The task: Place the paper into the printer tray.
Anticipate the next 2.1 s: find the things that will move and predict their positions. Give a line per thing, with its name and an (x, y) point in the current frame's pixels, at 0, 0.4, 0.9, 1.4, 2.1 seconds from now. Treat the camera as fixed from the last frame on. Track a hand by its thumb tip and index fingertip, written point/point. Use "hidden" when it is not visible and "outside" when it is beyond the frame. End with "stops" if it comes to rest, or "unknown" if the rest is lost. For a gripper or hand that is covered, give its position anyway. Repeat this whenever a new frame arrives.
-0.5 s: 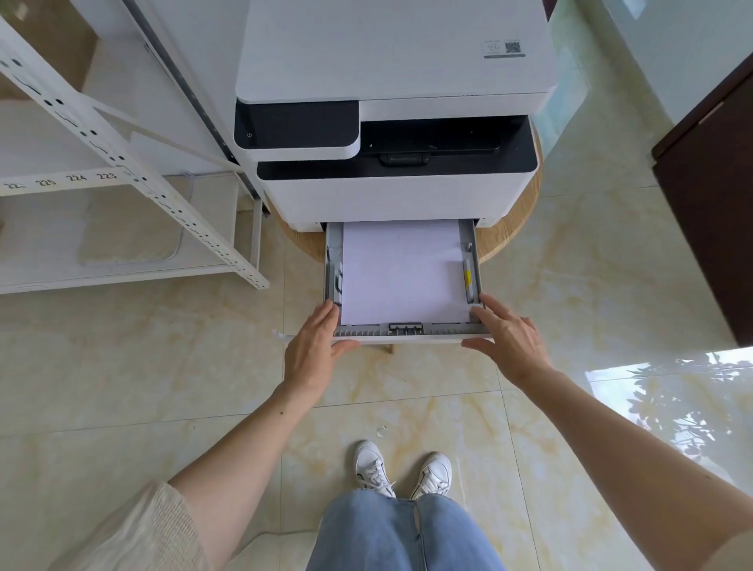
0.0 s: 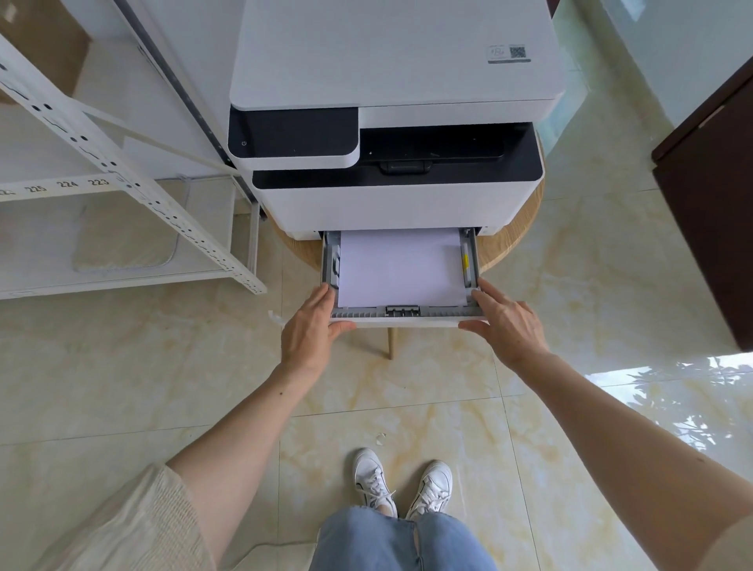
printer paper tray: (402, 280) (404, 265) (402, 262) (400, 251) (399, 242)
left hand: (353, 320)/(331, 287) (356, 291)/(328, 263) (328, 286)/(278, 244) (333, 261)/(277, 210) (332, 244)/(289, 222)
right hand: (461, 322)/(474, 299) (461, 292)/(484, 272) (478, 285)/(513, 253) (473, 261)/(510, 223) (473, 246)/(508, 215)

